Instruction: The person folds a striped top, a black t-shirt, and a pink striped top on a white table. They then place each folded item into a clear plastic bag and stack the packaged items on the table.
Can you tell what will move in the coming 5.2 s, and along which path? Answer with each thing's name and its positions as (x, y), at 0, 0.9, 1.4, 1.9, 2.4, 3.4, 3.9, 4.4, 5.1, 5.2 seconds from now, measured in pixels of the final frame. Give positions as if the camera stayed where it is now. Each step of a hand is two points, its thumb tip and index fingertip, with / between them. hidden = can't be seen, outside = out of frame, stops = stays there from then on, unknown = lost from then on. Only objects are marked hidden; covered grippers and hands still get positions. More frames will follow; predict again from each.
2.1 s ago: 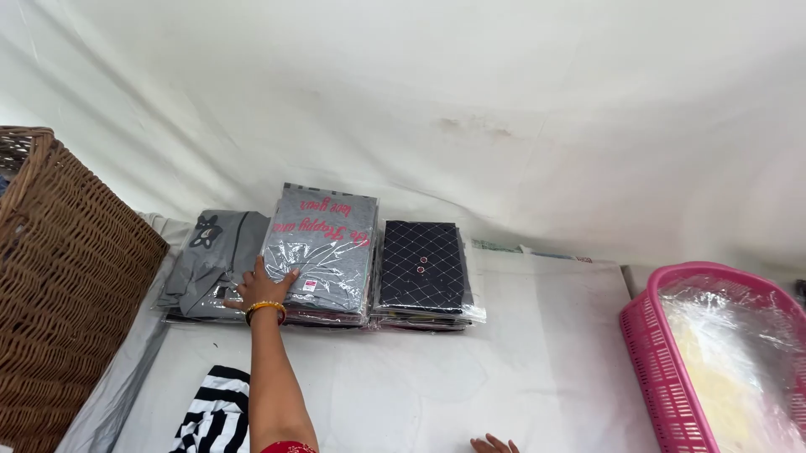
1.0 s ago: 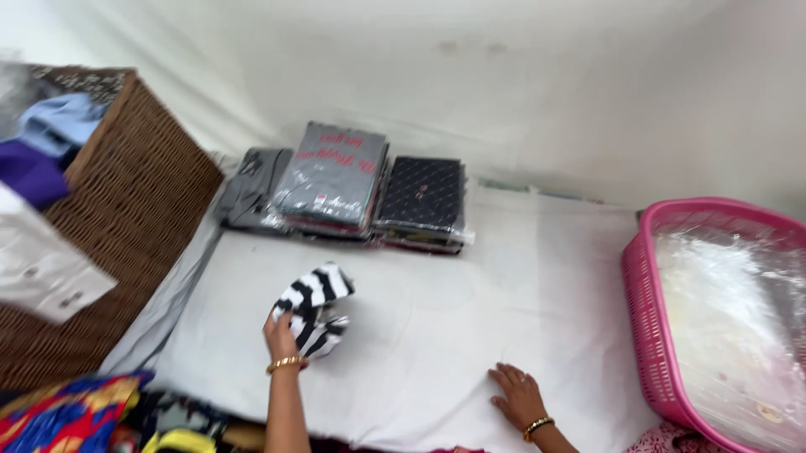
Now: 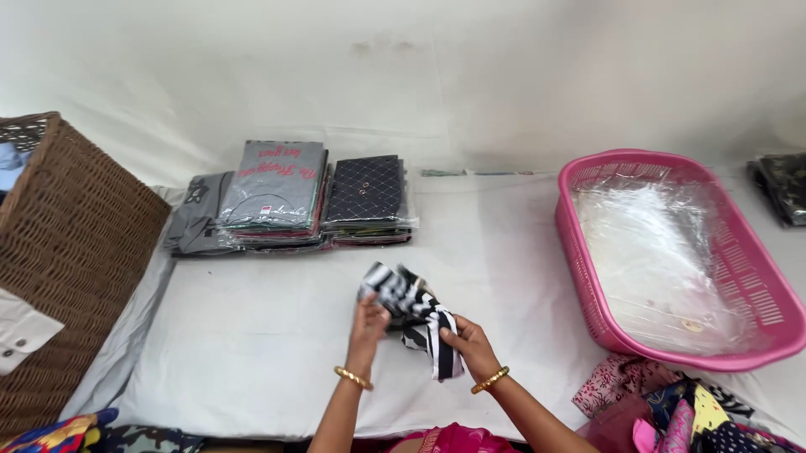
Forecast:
black and white striped top: (411, 315) (370, 325) (396, 269) (419, 319) (417, 324) (418, 344) (426, 323) (423, 321) (429, 349) (430, 350)
left hand: (390, 320)/(379, 296) (329, 287)/(340, 268) (294, 285)/(310, 277) (336, 384)/(345, 381) (338, 384)/(343, 378) (325, 401)/(340, 398) (356, 338)/(353, 328) (340, 363)/(336, 335) (340, 347)/(340, 331) (346, 326)/(347, 313)
right hand: (438, 337)/(433, 329) (446, 300)/(436, 293) (518, 284)/(505, 271) (503, 369)/(500, 357) (487, 384)/(499, 372) (520, 415)/(517, 407) (506, 350)/(513, 342) (506, 362)/(514, 343) (516, 355)/(521, 341) (507, 335)/(510, 322)

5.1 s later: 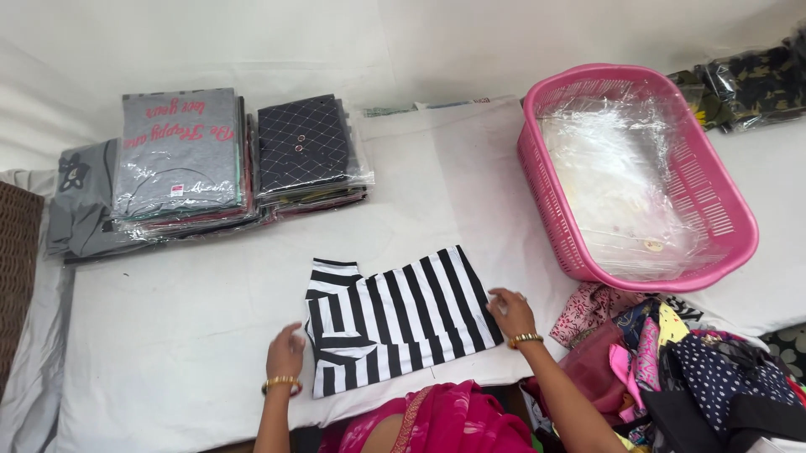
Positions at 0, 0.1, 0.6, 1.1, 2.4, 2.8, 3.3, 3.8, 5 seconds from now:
black and white striped top: (401, 321) (401, 322) (396, 318) (393, 328) (400, 321) (392, 323) (395, 323) (382, 324) (355, 324)
left hand: (303, 341)/(299, 324) (305, 317)/(302, 302) (317, 276)/(307, 271) (311, 354)/(323, 352) (429, 322)/(432, 306) (463, 284)/(464, 284) (459, 280)/(465, 285) (415, 293)/(434, 294) (331, 324)/(323, 310)
right hand: (487, 307)/(490, 293) (477, 290)/(477, 276) (457, 253)/(451, 246) (474, 288)/(464, 286) (488, 326)/(501, 303) (477, 320)/(492, 293) (468, 307)/(480, 285) (434, 321)/(437, 288) (422, 354)/(417, 320)

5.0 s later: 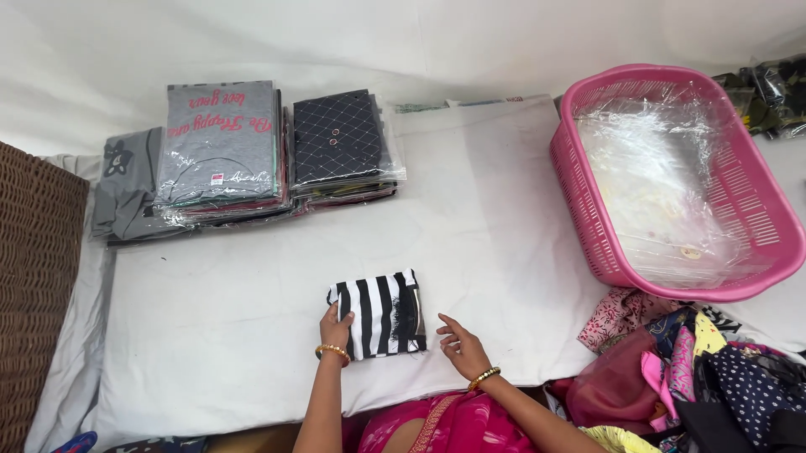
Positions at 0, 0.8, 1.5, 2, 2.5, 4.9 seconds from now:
black and white striped top: (378, 315) (386, 316) (385, 323) (416, 304) (450, 261) (454, 281)
left hand: (354, 313)/(348, 299) (360, 350)/(328, 316) (352, 354)/(328, 327) (382, 309)/(379, 295) (424, 293)/(438, 286) unknown
right hand: (444, 347)/(440, 312) (348, 288)/(343, 280) (353, 297)/(344, 294) (469, 296)/(467, 290) (510, 294)/(504, 286) (640, 193)/(658, 167)

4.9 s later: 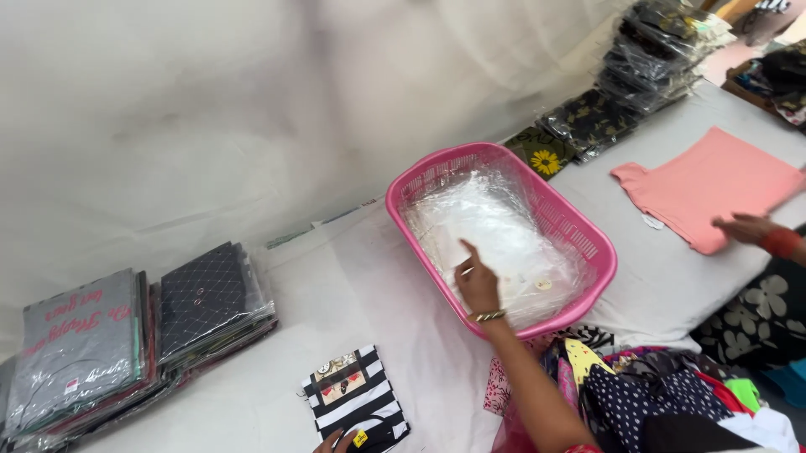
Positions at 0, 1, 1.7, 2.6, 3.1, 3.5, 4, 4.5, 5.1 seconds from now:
black and white striped top: (354, 403) (354, 403) (364, 421) (364, 420) (354, 421) (358, 411) (366, 405) (362, 410) (363, 413)
right hand: (456, 272)/(458, 245) (387, 402)/(388, 371) (372, 421)/(385, 401) (368, 420)/(366, 408) (355, 420)/(358, 412) (347, 420)/(357, 398) (359, 422)/(354, 397) (355, 427)/(347, 400) (357, 429)/(348, 404)

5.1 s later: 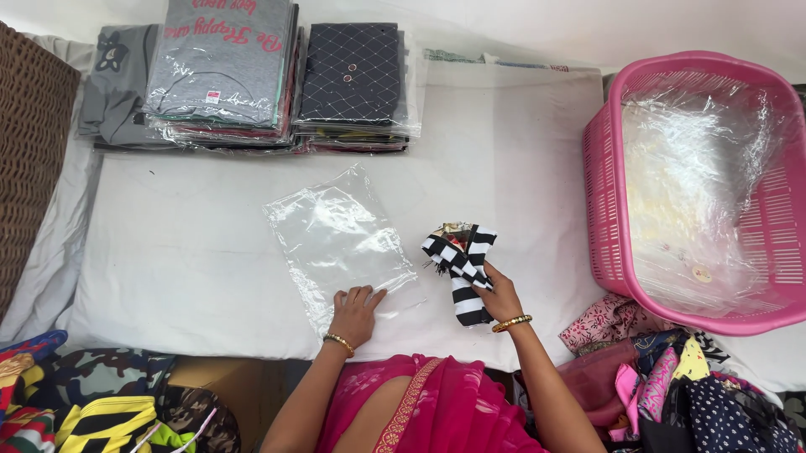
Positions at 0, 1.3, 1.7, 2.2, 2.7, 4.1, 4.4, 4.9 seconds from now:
black and white striped top: (463, 269) (537, 261) (518, 266) (510, 268) (542, 275) (454, 314) (445, 296) (451, 272)
clear plastic bag: (343, 249) (392, 209) (399, 252) (401, 250) (455, 234) (395, 235) (432, 253) (457, 257)
left hand: (372, 316)/(383, 288) (387, 241)/(380, 238) (384, 324)/(385, 323) (388, 297)/(412, 279) (428, 263)/(453, 247) (434, 284)/(440, 278) (448, 298)/(470, 282) (466, 323)/(490, 303)
right hand: (474, 285)/(474, 260) (541, 276)/(549, 253) (524, 281)/(531, 256) (518, 286)/(526, 259) (543, 293)/(554, 269) (474, 331)/(463, 295) (464, 318)/(461, 290) (458, 296)/(472, 264)

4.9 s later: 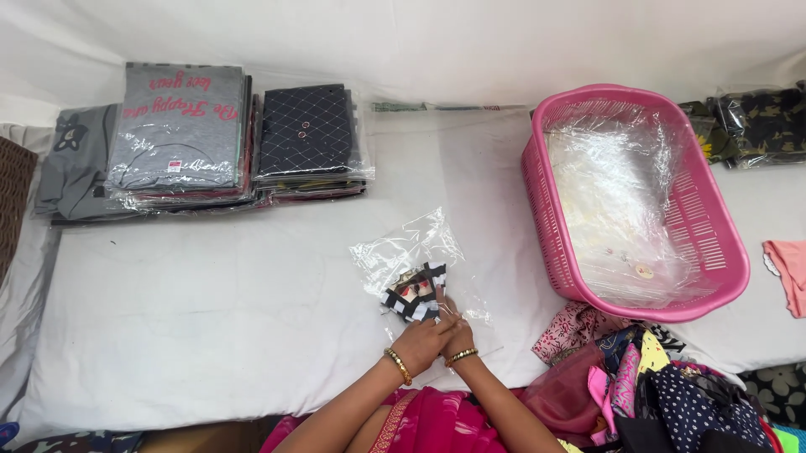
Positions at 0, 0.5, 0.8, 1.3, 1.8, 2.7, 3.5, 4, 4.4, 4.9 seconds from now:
black and white striped top: (419, 299) (421, 306) (413, 308) (417, 306) (412, 291) (361, 265) (363, 252) (362, 259) (374, 259) (373, 285)
clear plastic bag: (422, 283) (423, 286) (417, 287) (424, 286) (419, 280) (381, 265) (387, 265) (384, 274) (383, 263) (381, 284)
left hand: (438, 346)/(458, 322) (443, 347)/(464, 334) (427, 336)/(443, 326) (374, 323)/(376, 317) (392, 367)/(408, 353) (401, 374)/(412, 355) (368, 351)/(373, 336) (362, 319)/(361, 319) (342, 312)/(340, 315) (338, 341)/(333, 338)
right hand: (430, 321)/(438, 289) (406, 350)/(397, 325) (413, 357)/(403, 330) (416, 353)/(403, 324) (418, 356)/(406, 324) (385, 311)/(369, 299) (462, 297)/(457, 288) (430, 256)/(436, 260) (444, 268)/(448, 279) (436, 303)/(444, 283)

